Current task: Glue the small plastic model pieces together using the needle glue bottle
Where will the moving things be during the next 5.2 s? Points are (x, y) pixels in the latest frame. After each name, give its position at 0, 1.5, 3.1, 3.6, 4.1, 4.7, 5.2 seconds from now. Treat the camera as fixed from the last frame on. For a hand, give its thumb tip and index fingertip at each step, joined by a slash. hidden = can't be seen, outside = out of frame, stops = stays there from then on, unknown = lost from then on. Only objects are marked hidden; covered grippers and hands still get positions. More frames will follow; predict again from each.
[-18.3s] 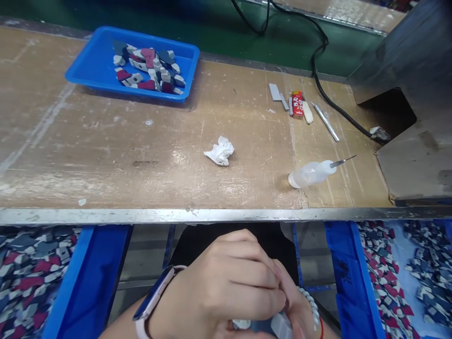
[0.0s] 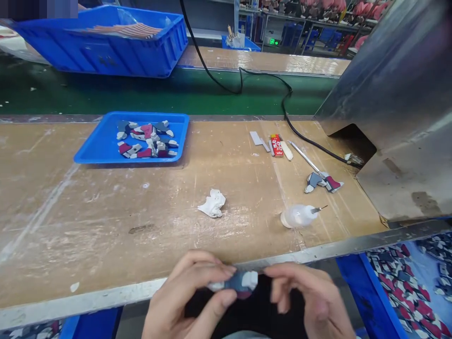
translucent needle glue bottle: (298, 217) (308, 222) (301, 266) (306, 260) (311, 252) (315, 284) (298, 275)
right hand: (304, 305)/(270, 282) (326, 220)/(307, 216) (298, 280)/(288, 275) unknown

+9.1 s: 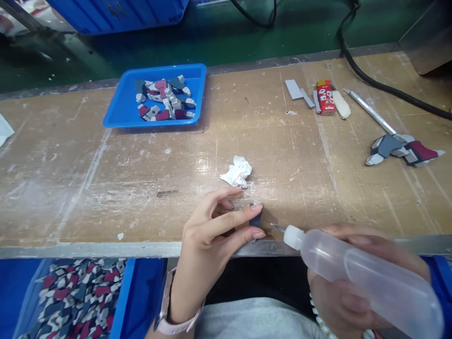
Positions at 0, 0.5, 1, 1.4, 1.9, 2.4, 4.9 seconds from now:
translucent needle glue bottle: (367, 278) (407, 221) (358, 182) (355, 185) stops
gray and white plastic model piece: (255, 217) (255, 218) (255, 219) (258, 225) (258, 230) (262, 225) hidden
left hand: (259, 229)/(260, 209) (261, 226)/(262, 211) (258, 225)/(258, 213) (267, 236)/(261, 217) (264, 236)/(263, 220) (262, 234)/(265, 225) unknown
right hand: (326, 278)/(358, 236) outside/(406, 208) (351, 196)/(384, 174) (246, 261)/(265, 221) (262, 243)/(269, 218) (249, 216)/(255, 216) unknown

